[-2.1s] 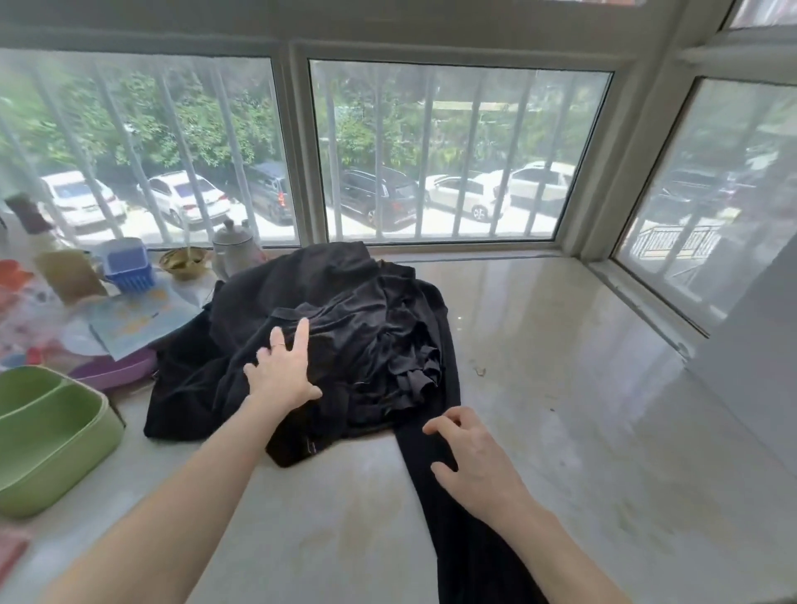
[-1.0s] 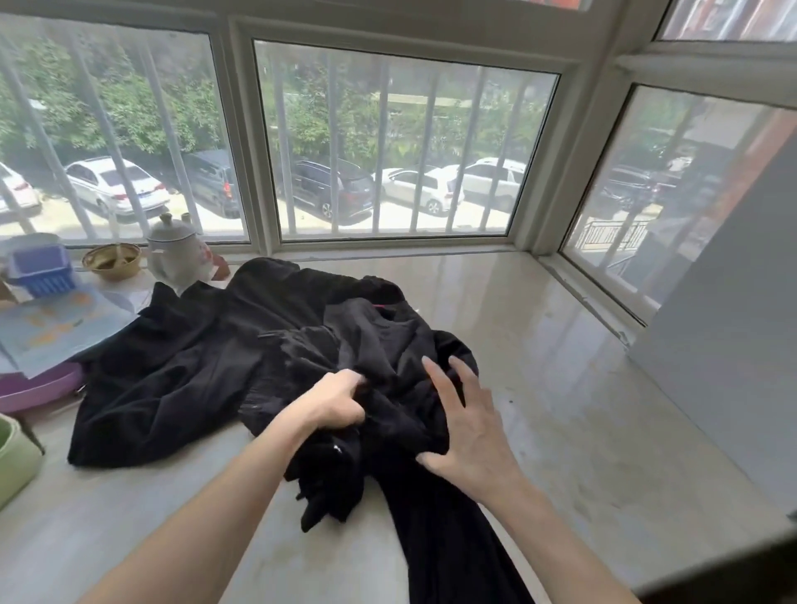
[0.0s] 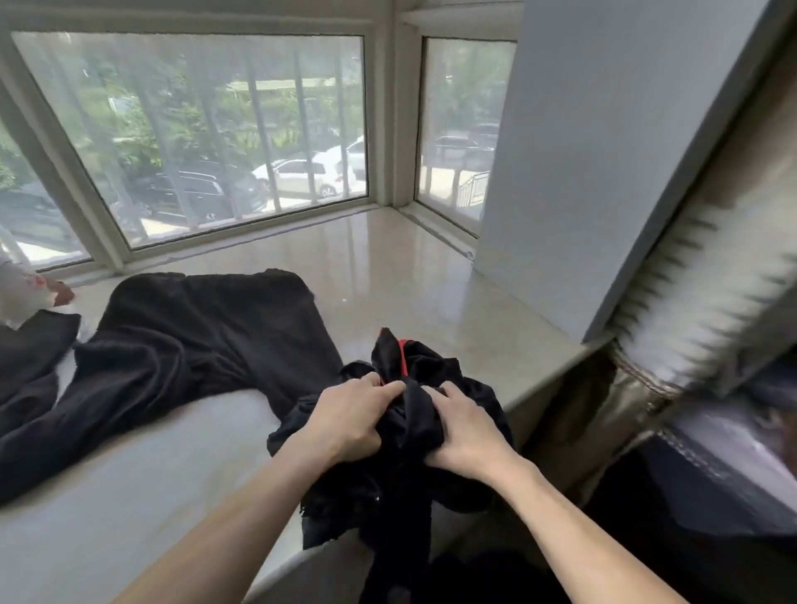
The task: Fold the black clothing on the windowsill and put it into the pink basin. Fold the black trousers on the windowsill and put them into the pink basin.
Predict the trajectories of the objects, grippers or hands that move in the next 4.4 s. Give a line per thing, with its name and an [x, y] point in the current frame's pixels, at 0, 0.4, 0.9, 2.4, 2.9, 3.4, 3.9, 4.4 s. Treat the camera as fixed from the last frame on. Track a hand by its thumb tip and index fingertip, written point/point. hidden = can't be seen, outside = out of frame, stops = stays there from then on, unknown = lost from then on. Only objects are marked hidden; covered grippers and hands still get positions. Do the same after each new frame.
black garment with red patch: [392, 442] outside outside outside stops
black trousers: [193, 342] [193, 342] [193, 342] [193, 342] [193, 342] [100, 349] [106, 378] [149, 419]
left hand: [381, 421]/[406, 390] outside/[760, 581] outside outside [295, 435]/[294, 388] [218, 397]/[154, 336] [86, 439]/[63, 414] [127, 404]/[167, 398]
right hand: [414, 447]/[409, 395] outside/[774, 596] unknown

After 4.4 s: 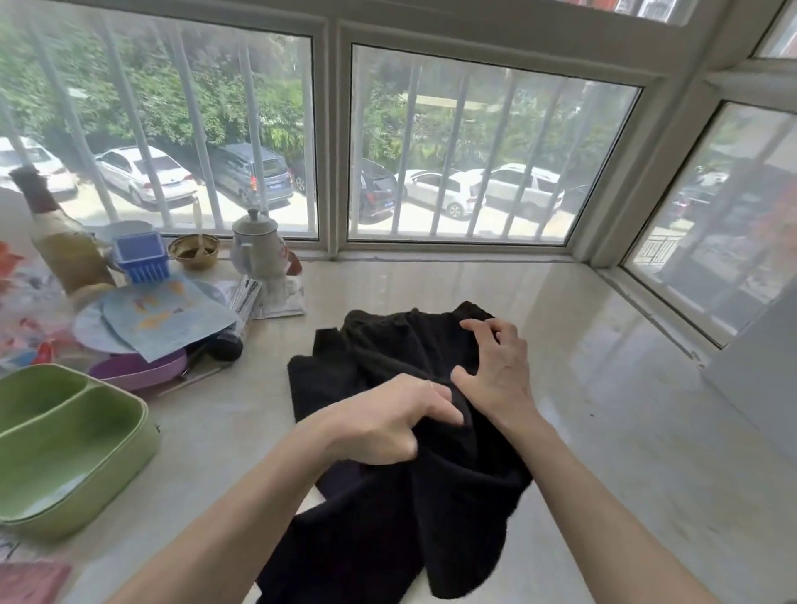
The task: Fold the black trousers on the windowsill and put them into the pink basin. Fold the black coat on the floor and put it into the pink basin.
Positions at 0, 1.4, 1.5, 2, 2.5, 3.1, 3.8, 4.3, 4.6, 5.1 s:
black trousers: [411, 455] [421, 431] [419, 429] [422, 459] outside outside hidden outside stops
left hand: [401, 433]/[446, 447] [410, 414]/[439, 376] [411, 412]/[436, 381] [442, 438]/[458, 413] outside unknown
right hand: [457, 368]/[464, 323] [449, 442]/[485, 369] [450, 442]/[485, 372] [472, 486]/[501, 428] outside unknown

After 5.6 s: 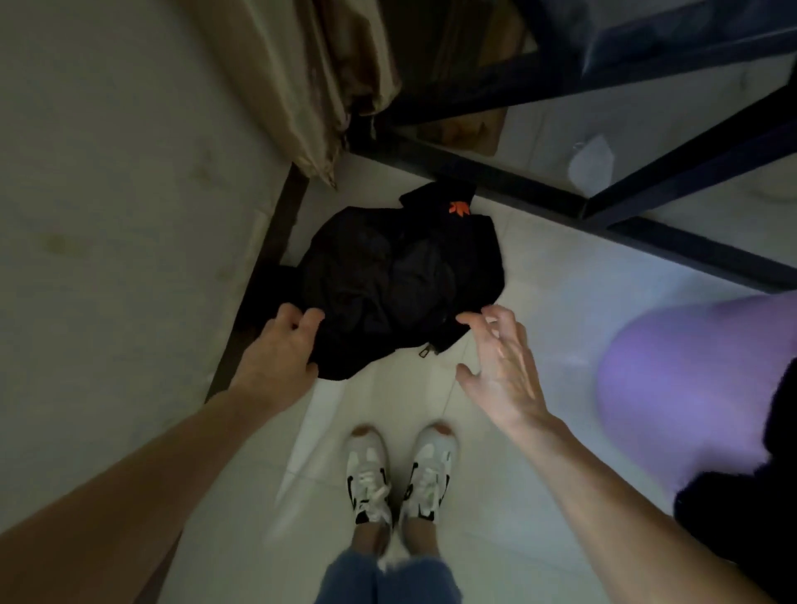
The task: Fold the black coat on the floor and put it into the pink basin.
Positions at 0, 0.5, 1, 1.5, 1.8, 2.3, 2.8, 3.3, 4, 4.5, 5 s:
black coat with orange logo: [386, 280] [386, 280] [379, 292] [354, 300] [347, 309] [364, 315] [373, 314] [370, 291] [369, 305] [401, 343] [701, 352]
left hand: [309, 366]/[315, 317] [347, 351]/[347, 280] [342, 343]/[355, 310] [348, 353]/[349, 308] [341, 359]/[333, 310] [342, 331]/[350, 265] [349, 331]/[354, 283] [353, 347]/[363, 284] [352, 329]/[361, 267] [380, 344]/[395, 321] [632, 333]/[722, 302]
right hand: [461, 369]/[460, 316] [426, 308]/[414, 243] [420, 321]/[412, 269] [349, 324]/[362, 259] [344, 359]/[349, 287] [369, 305]/[360, 282] [357, 400]/[351, 343] [369, 317]/[371, 285] [380, 326]/[382, 287] [409, 370]/[419, 334] [643, 413]/[740, 385]

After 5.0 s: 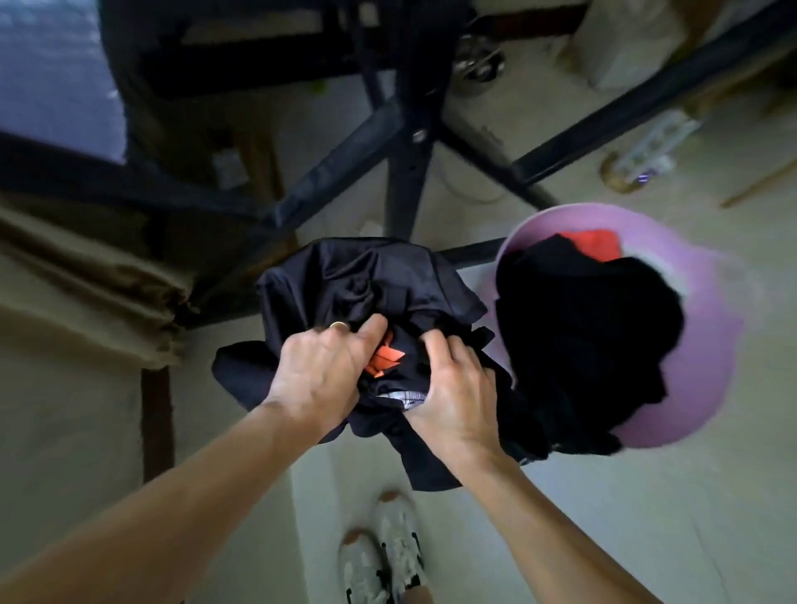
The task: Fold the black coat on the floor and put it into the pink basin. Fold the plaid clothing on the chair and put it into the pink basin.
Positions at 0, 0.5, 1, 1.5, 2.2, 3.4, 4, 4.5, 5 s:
black coat with orange logo: [380, 349] [661, 314] [604, 339] [565, 341] [566, 341] [580, 328] [580, 328] hidden hidden
left hand: [346, 360]/[375, 317] [655, 309]/[723, 252] [601, 421]/[618, 325] [551, 345]/[577, 308] [575, 410]/[555, 329] [730, 338]/[722, 298] outside outside outside
right hand: [404, 395]/[422, 350] [732, 348]/[779, 301] [669, 391]/[665, 342] [623, 371]/[630, 331] [627, 376]/[635, 323] outside outside outside outside

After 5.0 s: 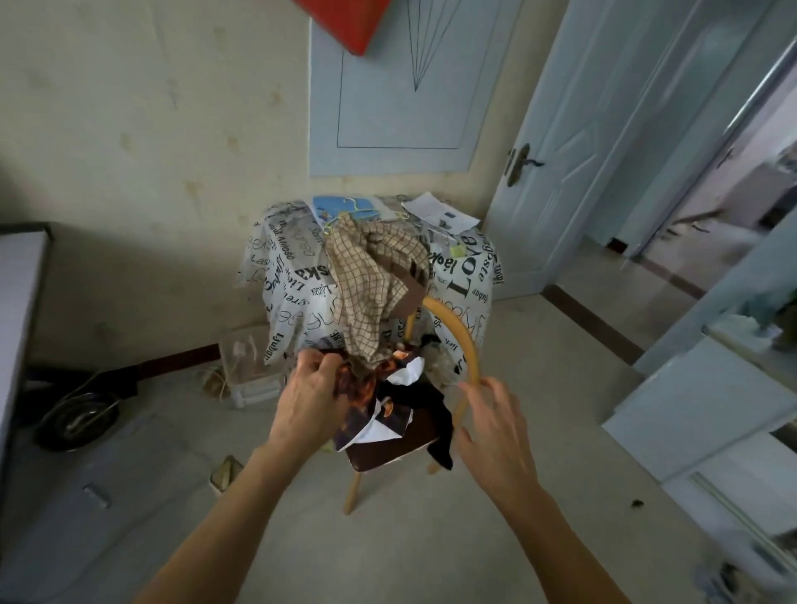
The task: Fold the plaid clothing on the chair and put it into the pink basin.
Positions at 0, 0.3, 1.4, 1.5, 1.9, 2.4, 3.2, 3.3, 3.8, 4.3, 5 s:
beige plaid garment: [374, 280] [374, 280] [374, 280] [374, 280] [373, 273] [367, 245] [360, 258] [361, 253] [368, 245] [331, 217] [202, 402]
left hand: [339, 396]/[337, 371] [359, 332]/[359, 306] [379, 267]/[394, 243] [379, 267]/[393, 241] [378, 263]/[383, 260] [355, 216]/[350, 211] [369, 246]/[363, 235] [366, 238]/[362, 231] [361, 227]/[358, 213] [347, 240]/[310, 212] [203, 404]/[179, 363]
right hand: [459, 428]/[458, 387] [439, 351]/[439, 319] [421, 271]/[416, 254] [421, 272]/[416, 256] [406, 277]/[405, 257] [384, 223]/[383, 207] [375, 251]/[372, 233] [377, 251]/[382, 227] [388, 263]/[390, 266] [348, 234]/[334, 227] [232, 390]/[160, 344]

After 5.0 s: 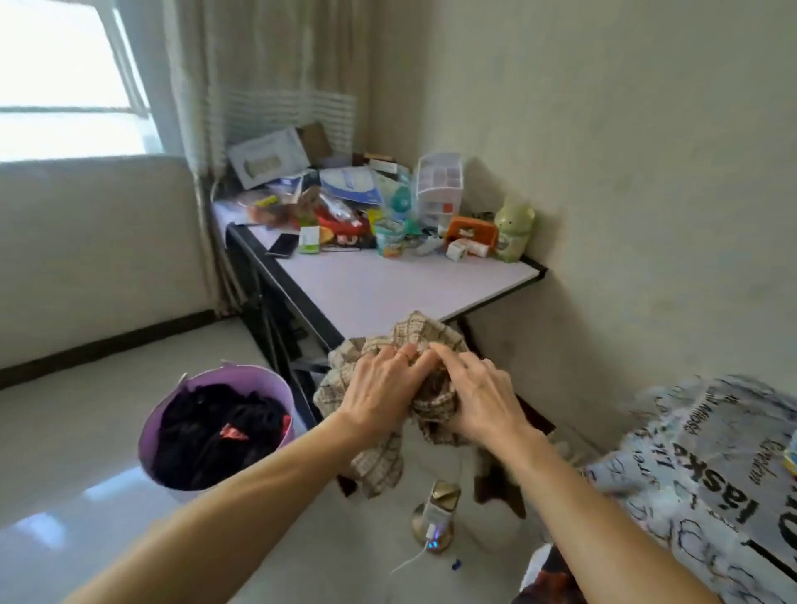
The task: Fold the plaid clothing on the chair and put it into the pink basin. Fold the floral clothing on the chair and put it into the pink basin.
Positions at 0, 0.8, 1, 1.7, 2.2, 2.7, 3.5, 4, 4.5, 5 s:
beige plaid garment: [405, 386] [164, 316] [163, 324] [201, 443] stops
orange-brown floral garment: [548, 583] [548, 583] [548, 583] [548, 583] [548, 583] [548, 583] outside [579, 598] [546, 519] [379, 423]
left hand: [408, 390]/[427, 356] [164, 338]/[165, 311] [154, 352]/[156, 322] [272, 365]/[282, 343] [514, 527]/[527, 509] outside/[592, 602] outside outside/[626, 582] [553, 496]/[581, 472] [379, 441]/[363, 372]
right hand: [433, 409]/[434, 338] [187, 334]/[183, 299] [190, 337]/[189, 305] [285, 360]/[286, 338] outside/[607, 573] outside outside [622, 581]/[630, 593] [543, 548]/[581, 513] [396, 403]/[395, 384]

